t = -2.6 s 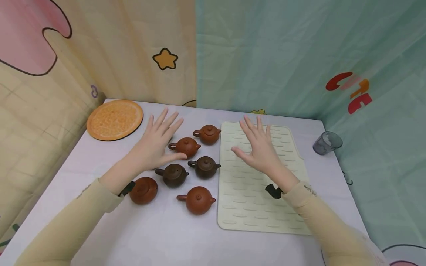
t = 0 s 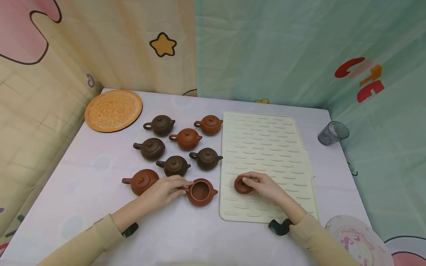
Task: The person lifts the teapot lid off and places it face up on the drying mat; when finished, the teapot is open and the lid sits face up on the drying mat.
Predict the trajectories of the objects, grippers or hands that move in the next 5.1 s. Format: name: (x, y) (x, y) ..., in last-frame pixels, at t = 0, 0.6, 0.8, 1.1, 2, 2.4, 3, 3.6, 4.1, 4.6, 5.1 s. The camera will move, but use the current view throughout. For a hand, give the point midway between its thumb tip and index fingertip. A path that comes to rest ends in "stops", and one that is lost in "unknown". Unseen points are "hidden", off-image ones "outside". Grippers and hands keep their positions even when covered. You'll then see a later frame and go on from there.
dark brown clay teapot lid: (207, 154) (207, 154) (207, 154) (207, 154) (207, 154) (207, 154) (207, 154) (207, 154) (208, 156) (208, 149) (233, 141)
right hand: (239, 179) (239, 178) (241, 178) (242, 180) (242, 182) (243, 180) (224, 150) (205, 153) (204, 155) (208, 146) (233, 139)

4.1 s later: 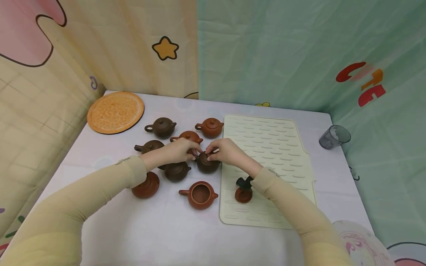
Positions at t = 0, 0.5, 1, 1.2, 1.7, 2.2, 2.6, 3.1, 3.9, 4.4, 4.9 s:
dark brown clay teapot lid: (208, 158) (208, 151) (233, 144) (239, 147) (243, 150) (241, 154) (240, 155) (240, 156) (240, 156) hidden hidden
left hand: (196, 157) (196, 157) (196, 157) (196, 157) (197, 157) (197, 157) (196, 157) (196, 156) (196, 122) (199, 125) (199, 125)
right hand: (205, 157) (208, 148) (233, 142) (238, 144) (243, 146) (242, 148) (242, 150) (241, 150) (220, 118) (208, 122) (209, 123)

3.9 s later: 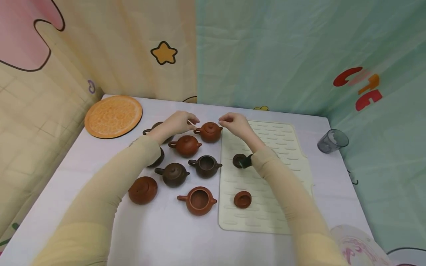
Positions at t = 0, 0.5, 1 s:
right hand: (219, 122) (207, 126) (208, 126)

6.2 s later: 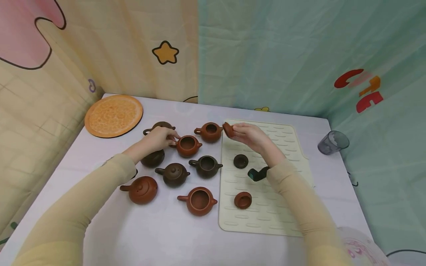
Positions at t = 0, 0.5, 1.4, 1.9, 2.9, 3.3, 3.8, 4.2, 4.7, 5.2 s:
red-brown clay teapot lid: (228, 130) (263, 143) (268, 156) stops
dark brown clay teapot lid: (174, 171) (174, 171) (174, 171) (174, 171) (174, 171) (174, 171) (174, 171) (173, 171) (173, 171) (186, 165)
left hand: (175, 141) (175, 141) (175, 141) (175, 141) (165, 147) (162, 167) stops
right hand: (230, 128) (266, 136) (271, 151) (272, 152) (253, 139) (202, 149) (172, 166) (169, 169) (169, 170) (187, 162)

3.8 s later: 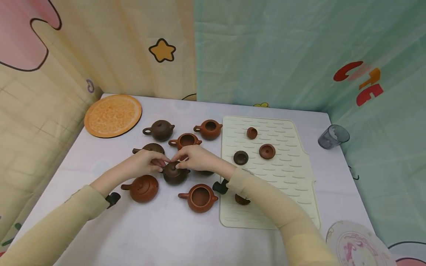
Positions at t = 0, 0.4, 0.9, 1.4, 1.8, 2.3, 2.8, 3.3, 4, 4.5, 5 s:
dark brown clay teapot lid: (174, 168) (173, 169) (173, 169) (186, 163) (237, 157) (267, 170) (270, 174) stops
left hand: (163, 167) (162, 168) (162, 168) (161, 169) (161, 169) (161, 169) (161, 168) (161, 168) (162, 168) (156, 164) (134, 183)
right hand: (172, 165) (169, 168) (169, 169) (186, 160) (240, 154) (269, 162) (273, 166) (272, 167) (271, 169) (270, 162) (212, 153)

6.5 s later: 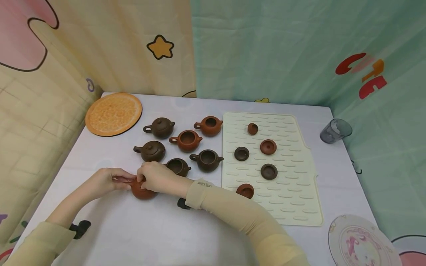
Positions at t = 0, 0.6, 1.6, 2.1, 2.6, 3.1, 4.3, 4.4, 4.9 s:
red-brown clay teapot lid: (142, 183) (142, 183) (261, 171) (272, 190) (274, 198) stops
left hand: (129, 185) (130, 186) (130, 186) (130, 185) (130, 186) (129, 185) (138, 147) stops
right hand: (138, 185) (140, 183) (260, 165) (268, 187) (271, 196) (273, 194) (157, 137) (153, 139) (146, 149)

